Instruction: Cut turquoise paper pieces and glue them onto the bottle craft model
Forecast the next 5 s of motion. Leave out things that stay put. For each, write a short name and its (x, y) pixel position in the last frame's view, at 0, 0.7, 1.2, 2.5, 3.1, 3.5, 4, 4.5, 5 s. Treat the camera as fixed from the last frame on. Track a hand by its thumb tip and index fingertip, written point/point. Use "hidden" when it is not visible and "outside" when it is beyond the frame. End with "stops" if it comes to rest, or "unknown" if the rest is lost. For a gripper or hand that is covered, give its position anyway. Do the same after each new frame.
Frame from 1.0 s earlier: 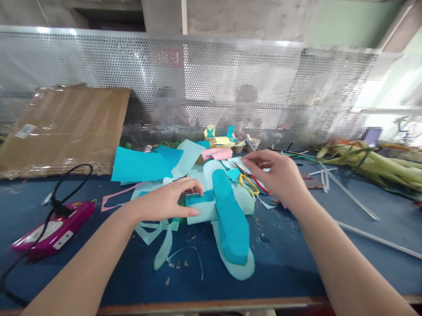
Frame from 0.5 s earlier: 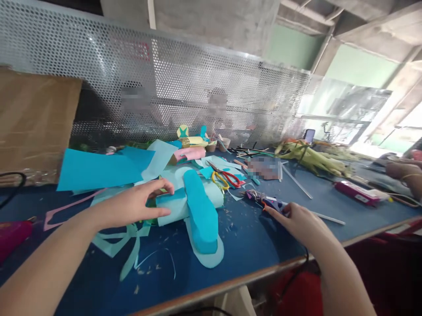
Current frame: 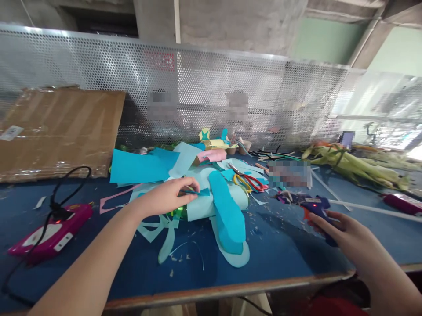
blue hot glue gun: (316, 212) (253, 220) (230, 214) (225, 206) (227, 206) (224, 206) (235, 201) (233, 203) (243, 203)
small turquoise paper strip: (198, 192) (194, 187) (194, 192) (192, 192) stops
left hand: (199, 196)/(199, 195) (195, 189)/(195, 183) (194, 196)/(194, 193) (192, 198)/(193, 194) (191, 201)/(193, 198) stops
right hand: (307, 214)/(315, 219) (242, 240)/(243, 243) (221, 230)/(229, 237) (218, 225)/(227, 231) (220, 223)/(232, 232) (220, 221)/(242, 238) (231, 217)/(254, 235) (230, 219)/(253, 234) (238, 218)/(264, 234)

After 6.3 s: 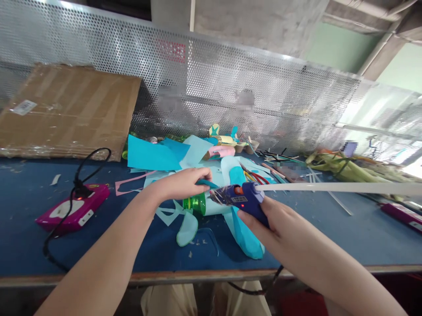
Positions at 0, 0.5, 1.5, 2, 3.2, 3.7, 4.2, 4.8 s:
blue hot glue gun: (242, 197) (257, 196) (247, 194) (254, 194) (266, 194) (291, 201) (306, 206) (305, 207)
small turquoise paper strip: (207, 183) (209, 183) (207, 184) (208, 184) (208, 184) (209, 178) (210, 176) (213, 170)
left hand: (209, 189)/(207, 186) (207, 188)/(208, 186) (208, 189)/(208, 187) (207, 189)/(208, 187) (208, 188)/(207, 186) (209, 181)/(208, 180) (210, 178)/(211, 178) (215, 173)/(213, 169)
right hand: (243, 210)/(252, 224) (254, 210)/(270, 224) (245, 205)/(251, 216) (252, 206)/(264, 219) (264, 208)/(279, 224) unknown

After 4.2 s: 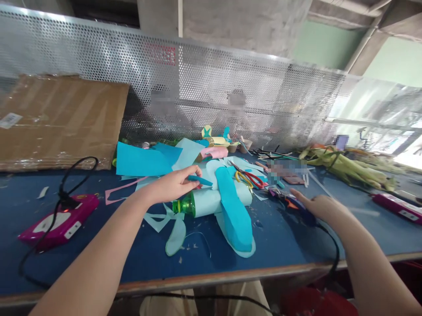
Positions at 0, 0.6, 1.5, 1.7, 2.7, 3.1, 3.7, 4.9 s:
small turquoise paper strip: (200, 180) (201, 174) (204, 195) (204, 195) (205, 191) (204, 194) (205, 196) (209, 195)
left hand: (200, 182)/(201, 182) (203, 177)/(202, 173) (196, 186)/(202, 188) (198, 186)/(200, 189) (188, 200)/(202, 189) (187, 200)/(203, 190) (188, 200)/(203, 191) (204, 198)/(204, 196)
right hand: (293, 194)/(314, 215) (216, 178)/(213, 178) (219, 193)/(215, 199) (218, 194)/(215, 200) (221, 187)/(220, 191) (220, 193)/(219, 198) (222, 196)/(221, 202) (224, 194)/(217, 200)

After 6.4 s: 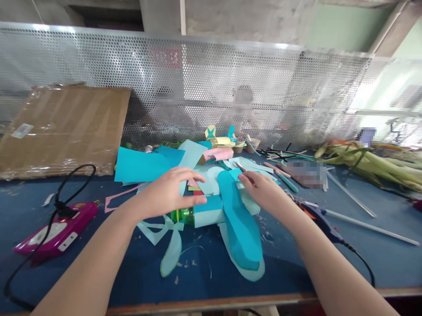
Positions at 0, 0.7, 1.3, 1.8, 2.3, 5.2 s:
paper-covered bottle airplane model: (226, 208) (224, 199) (220, 194) (222, 194) (220, 192) (218, 190)
small turquoise paper strip: (208, 204) (203, 193) (203, 188) (206, 190) hidden hidden
left hand: (207, 198)/(204, 185) (203, 207)/(206, 185) (204, 203)/(211, 184) (214, 209)/(214, 189) (212, 212)/(215, 189) (212, 199)/(213, 185)
right hand: (239, 176)/(238, 180) (238, 170)/(230, 180) (253, 160)/(246, 162) (296, 133)/(289, 132) unknown

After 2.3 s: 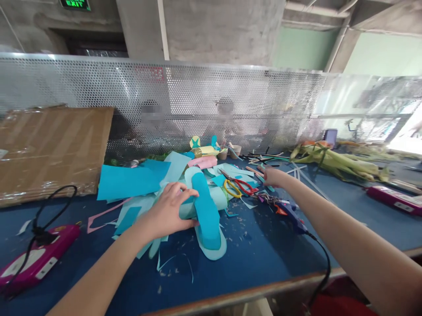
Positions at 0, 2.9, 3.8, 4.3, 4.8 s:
flat wooden craft stick: hidden (240, 142) (227, 143) (221, 144) (225, 146)
left hand: (195, 221)/(197, 199) (195, 208)/(196, 194) (190, 216)/(196, 194) (187, 213)/(199, 192) (194, 207)/(198, 190)

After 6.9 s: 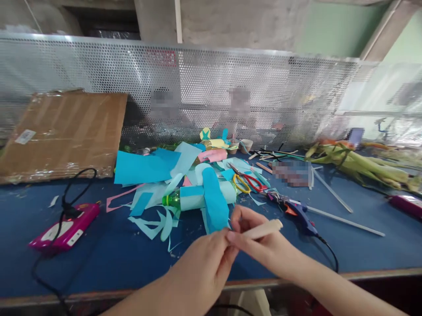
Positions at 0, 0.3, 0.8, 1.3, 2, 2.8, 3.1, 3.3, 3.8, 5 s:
flat wooden craft stick: (257, 232) (258, 255) (265, 227) (247, 213) (242, 204) (233, 217) (233, 226) (243, 228) (230, 192) (245, 219)
left hand: (234, 244)/(238, 256) (239, 280)/(238, 282) (195, 226)/(204, 226) (196, 226)/(210, 222) (199, 210)/(207, 183) (193, 215)/(204, 189) (194, 226)/(205, 209) (199, 231)/(209, 224) (203, 214)/(207, 213) (219, 238)/(211, 228)
right hand: (226, 233)/(239, 235) (232, 253)/(241, 259) (244, 215)/(240, 215) (233, 207)/(234, 205) (231, 197)/(231, 195) (232, 210)/(224, 210) (236, 224)/(225, 220) (233, 227)/(234, 220) (218, 189)/(225, 186) (229, 212)/(234, 210)

